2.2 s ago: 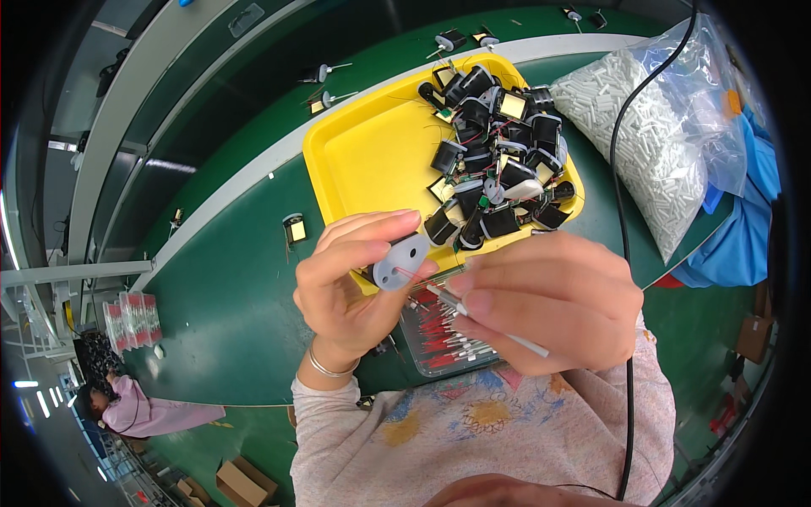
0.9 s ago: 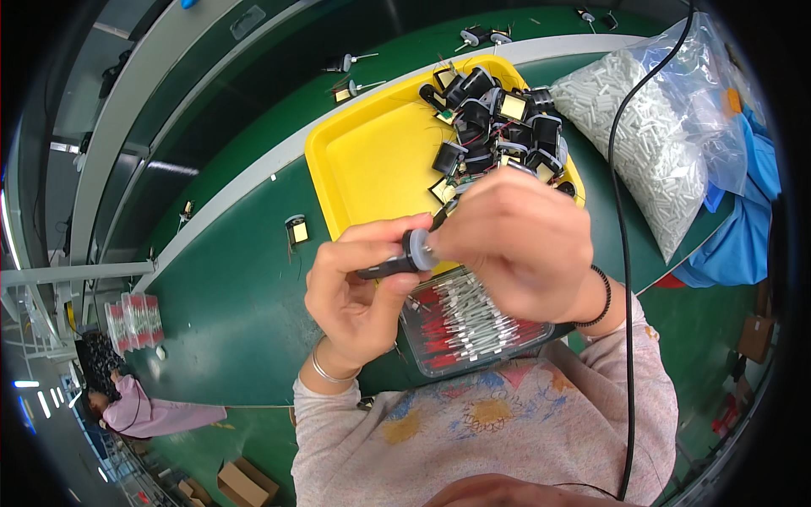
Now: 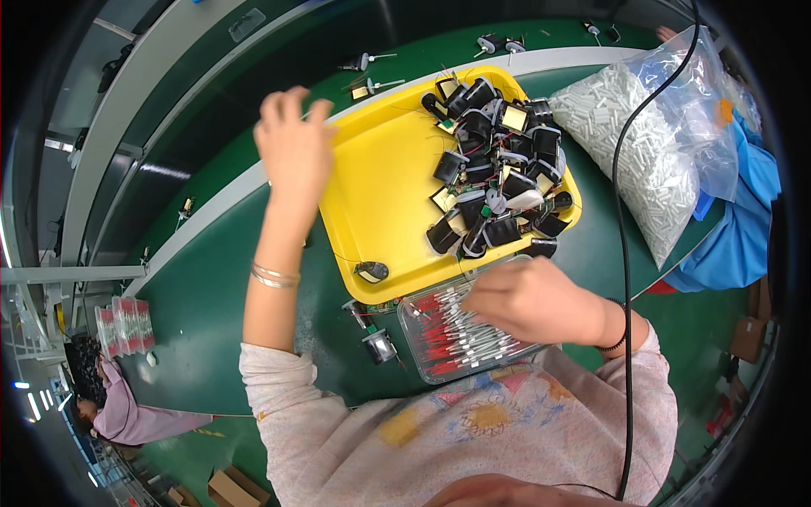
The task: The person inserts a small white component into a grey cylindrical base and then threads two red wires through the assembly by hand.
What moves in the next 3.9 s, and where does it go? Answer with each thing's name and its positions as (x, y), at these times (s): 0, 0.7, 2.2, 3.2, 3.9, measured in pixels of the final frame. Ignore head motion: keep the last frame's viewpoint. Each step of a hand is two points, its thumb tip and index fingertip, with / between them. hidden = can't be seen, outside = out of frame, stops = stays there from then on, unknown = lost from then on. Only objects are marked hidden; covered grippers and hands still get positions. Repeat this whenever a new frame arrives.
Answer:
black module with grey cap: (445, 232) (414, 221) (389, 271) (414, 248) (425, 261)
white stem with red wires: hidden (451, 339) (465, 177) (557, 256) (525, 259)
left hand: (328, 130)/(326, 106) (430, 248)/(405, 226) (411, 294)/(398, 244) (448, 275)/(399, 214) (453, 260)/(419, 236)
right hand: (486, 316)/(472, 303) (474, 339)/(474, 332) (524, 174)/(509, 154) (535, 261)/(548, 229) (507, 270)/(527, 238)

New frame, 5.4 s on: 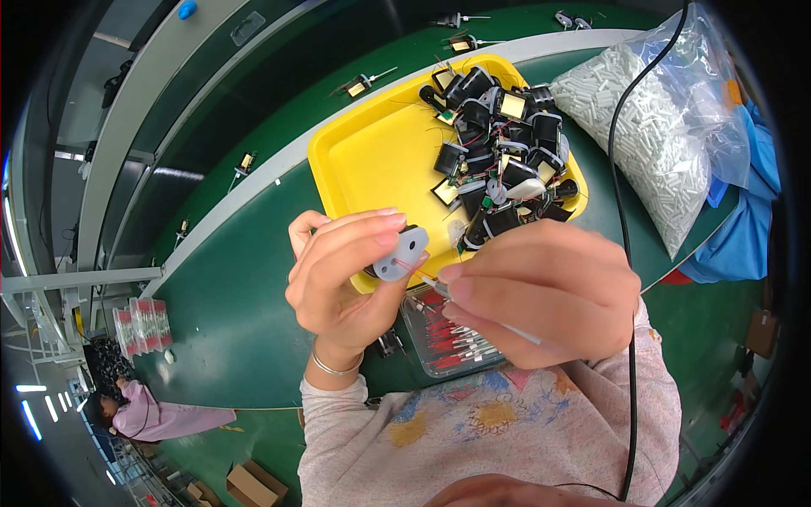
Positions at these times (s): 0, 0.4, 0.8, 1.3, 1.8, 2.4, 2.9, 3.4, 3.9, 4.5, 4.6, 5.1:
black module with grey cap: (398, 253) (402, 254) (414, 250) (437, 248) (408, 258) (384, 283) (300, 118) (291, 112) stops
black module with grey cap: (300, 236) (300, 236) (300, 236) (300, 236) (300, 236) (300, 236) (300, 236) (300, 232) (244, 280) (396, 305) (394, 312) (403, 316)
white stem with red wires: (469, 304) (465, 302) (470, 270) (454, 269) (433, 256) (350, 144) (319, 106) (303, 100) stops
white stem with red wires: hidden hidden hidden hidden hidden hidden hidden hidden (449, 283) (463, 249) (463, 251) (487, 242)
left hand: (420, 245)/(390, 235) (423, 247)/(387, 236) (416, 246)/(393, 236) (416, 250)/(400, 238) (439, 287)/(396, 227) (440, 273)/(406, 231) (322, 107)/(308, 95) (321, 233)/(309, 216) (323, 233)/(292, 198) (438, 346)/(427, 284) (431, 337)/(435, 289) (442, 366)/(435, 288)
right hand: (460, 292)/(461, 284) (463, 289)/(460, 282) (467, 267)/(467, 247) (457, 282)/(455, 265) (466, 265)/(451, 245) (455, 273)/(441, 249) (485, 319)/(470, 312) (489, 323)/(485, 311) (466, 284)/(461, 266) (487, 254)/(478, 232) (474, 269)/(465, 240) (468, 265)/(458, 234)

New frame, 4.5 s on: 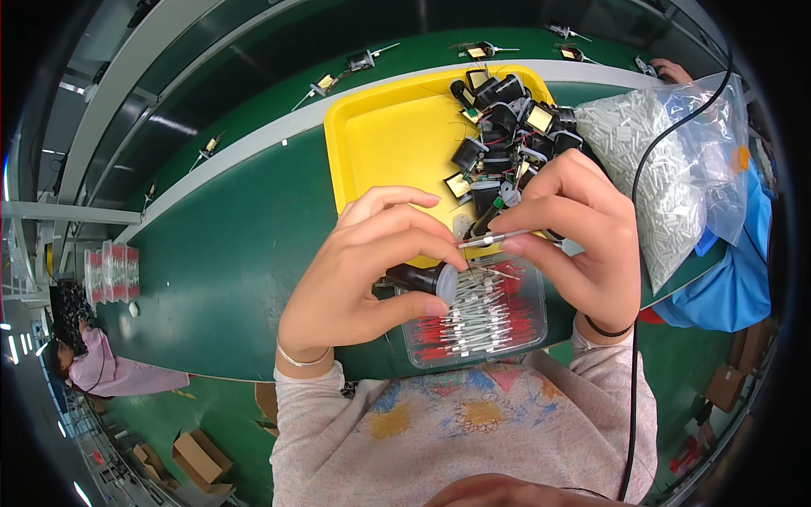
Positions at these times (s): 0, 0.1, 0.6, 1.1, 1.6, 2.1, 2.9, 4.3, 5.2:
black module with grey cap: (424, 279) (426, 285) (443, 288) (451, 248) (461, 254) (460, 242) (460, 245) (433, 280) (318, 89)
white stem with red wires: (492, 238) (498, 238) (526, 233) (568, 265) (559, 259) (526, 291) (514, 296) hidden (340, 68)
left hand: (448, 331)/(445, 268) (443, 321)/(457, 272) (464, 348)/(459, 271) (463, 270)/(437, 221) (465, 272)/(442, 232) (460, 257)/(433, 219) (452, 256)/(423, 217) (432, 290)/(404, 279) (408, 187)/(406, 167)
right hand: (511, 248)/(511, 224) (503, 258)/(503, 227) (499, 252)/(501, 219) (531, 276)/(554, 244) (531, 271)/(544, 239) (500, 286)/(515, 257) (486, 289)/(505, 267) (488, 278)/(465, 273) (492, 292)/(498, 283)

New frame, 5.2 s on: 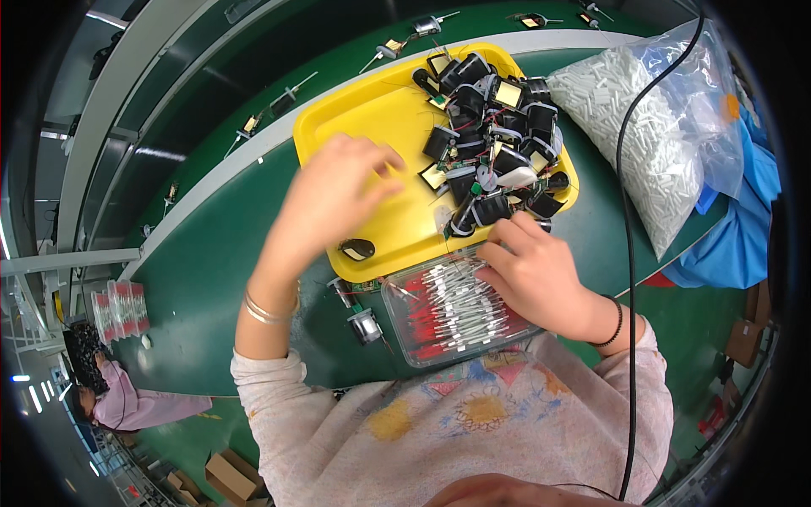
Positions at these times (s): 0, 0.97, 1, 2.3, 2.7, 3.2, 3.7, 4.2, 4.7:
black module with grey cap: hidden (344, 178) (341, 183) (411, 223) (413, 238) (400, 238) (395, 237) (392, 235) (395, 244)
white stem with red wires: hidden (455, 165) (447, 169) (556, 221) (509, 279) (467, 306) (461, 306) (416, 236) hidden
left hand: (391, 181)/(386, 162) (342, 186)/(335, 132) (340, 198)/(332, 137) (432, 256)/(395, 196) (433, 249)/(400, 208) (427, 250)/(386, 218) (428, 257)/(378, 220) (436, 265)/(388, 216) (437, 270)/(385, 246)
right hand: (490, 275)/(495, 264) (457, 168)/(433, 170) (450, 171)/(429, 166) (519, 222)/(553, 192) (498, 263)/(513, 252) (475, 275)/(496, 266) (475, 281)/(491, 273) (466, 234)/(450, 221) (460, 244)/(436, 236)

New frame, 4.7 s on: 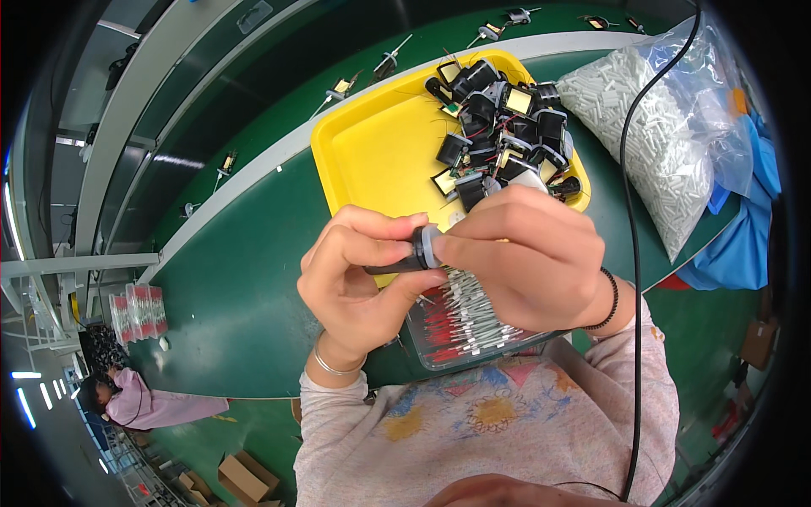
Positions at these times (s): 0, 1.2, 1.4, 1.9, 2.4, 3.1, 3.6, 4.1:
black module with grey cap: (409, 251) (251, 169) stops
black module with grey cap: hidden hidden (459, 189) (343, 236) (408, 262) (390, 254) stops
white stem with red wires: hidden hidden hidden (444, 198) (430, 186) (505, 276) (482, 307) (473, 309)
left hand: (449, 277)/(399, 254) (471, 206)/(469, 174) (464, 204)/(455, 173) (387, 260)/(372, 201) (449, 319)/(435, 243) (451, 266)/(385, 230) (444, 260)/(379, 229) (435, 252)/(375, 239)
right hand: (471, 251)/(447, 244) (493, 307)/(483, 297) (491, 305)/(487, 294) (462, 184)/(438, 175) (454, 196)/(436, 176) (486, 276)/(496, 246) (475, 296)/(473, 280) (463, 294)/(461, 281)

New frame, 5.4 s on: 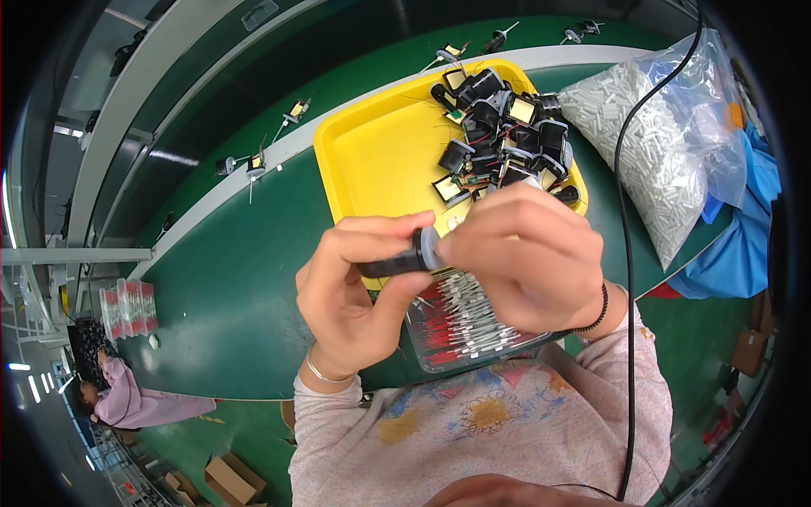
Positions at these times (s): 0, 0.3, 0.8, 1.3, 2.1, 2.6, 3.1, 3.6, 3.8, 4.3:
black module with grey cap: (256, 164) (256, 164) (261, 149) (265, 107) stops
black module with grey cap: (405, 256) (364, 82) (404, 64) stops
black module with grey cap: (455, 156) (455, 156) (455, 156) (463, 153) (345, 202) (409, 262) (428, 267) (425, 260) (422, 241) (438, 241)
white stem with red wires: hidden (392, 74) (421, 52) stops
white stem with red wires: hidden hidden hidden hidden (471, 124) (489, 183) (506, 190) (498, 193) (556, 165) (544, 220)
left hand: (432, 266)/(400, 240) (381, 98)/(373, 79) (282, 161)/(265, 164) (467, 170)/(446, 138) (371, 238)/(357, 169) (401, 295)/(449, 243) (423, 310)/(460, 254) (438, 299)/(461, 240) (450, 280)/(449, 218) (455, 260)/(409, 218)
right hand: (473, 235)/(453, 238) (479, 156)/(485, 74) (493, 307)/(484, 289) (490, 311)/(481, 300) (485, 145)/(466, 125) (478, 197)/(463, 187) (470, 218)/(452, 167) (483, 206)/(476, 185) (527, 193)/(536, 150) (516, 237)/(535, 200)

